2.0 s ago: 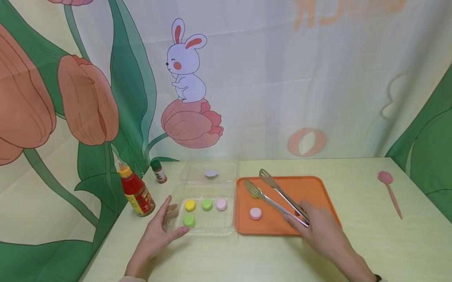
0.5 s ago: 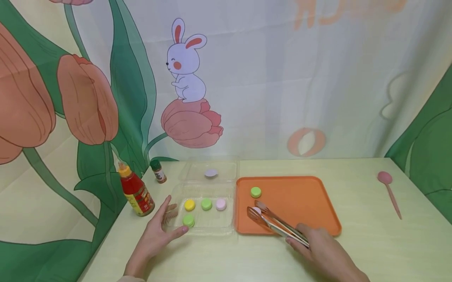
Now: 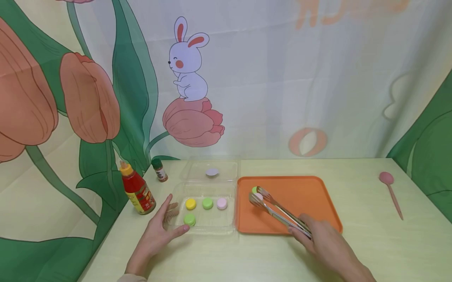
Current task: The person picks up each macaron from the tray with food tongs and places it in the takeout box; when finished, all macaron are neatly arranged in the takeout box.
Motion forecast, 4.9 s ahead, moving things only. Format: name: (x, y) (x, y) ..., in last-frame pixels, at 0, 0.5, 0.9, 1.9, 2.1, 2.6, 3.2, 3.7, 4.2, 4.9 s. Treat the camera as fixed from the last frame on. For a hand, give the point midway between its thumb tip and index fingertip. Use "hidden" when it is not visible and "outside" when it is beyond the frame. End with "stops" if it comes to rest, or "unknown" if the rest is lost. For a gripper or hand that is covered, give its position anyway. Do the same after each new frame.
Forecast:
metal food tongs: (285, 217) (258, 209) (232, 216) (230, 219) (230, 219) (230, 216) (260, 189) (279, 189) (282, 199) (281, 205)
pink macaron: (258, 197) (229, 191) (206, 206) (205, 216) stops
right hand: (287, 223) (264, 216) (240, 221) (234, 222) (234, 222) (236, 220) (261, 199) (277, 197) (282, 204) (280, 210)

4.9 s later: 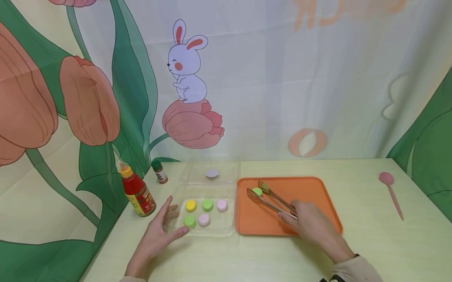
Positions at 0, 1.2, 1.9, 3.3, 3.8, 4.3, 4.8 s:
metal food tongs: (281, 206) (283, 201) (254, 212) (243, 219) (245, 217) (249, 204) (284, 194)
green macaron: (257, 192) (257, 183) (224, 199) (221, 218) (221, 222) stops
right hand: (280, 211) (281, 205) (260, 216) (245, 223) (246, 221) (255, 211) (287, 202)

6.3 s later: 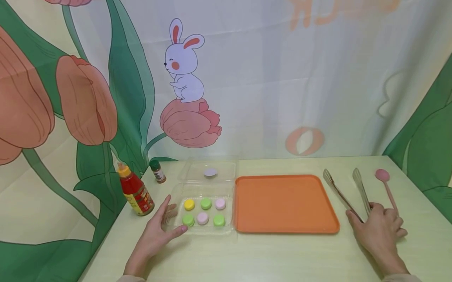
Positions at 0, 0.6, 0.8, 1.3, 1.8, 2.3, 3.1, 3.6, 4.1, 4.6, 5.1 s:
left hand: (183, 203) (183, 203) (182, 202) (175, 184) (186, 167) (182, 173) (182, 179) (182, 179) (180, 180) (179, 181) (178, 184)
right hand: (351, 204) (351, 204) (351, 199) (326, 178) (284, 164) (251, 167) (236, 176) (234, 180) (234, 178) (234, 179) (234, 183)

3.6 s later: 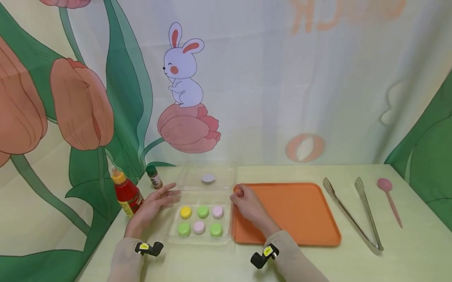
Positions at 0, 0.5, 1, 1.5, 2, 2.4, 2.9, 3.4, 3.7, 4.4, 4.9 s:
left hand: (179, 185) (178, 186) (176, 187) (175, 190) (175, 190) (175, 191) (172, 195) (166, 210) stops
right hand: (233, 186) (232, 184) (232, 186) (233, 190) (234, 191) (233, 210) (229, 215) stops

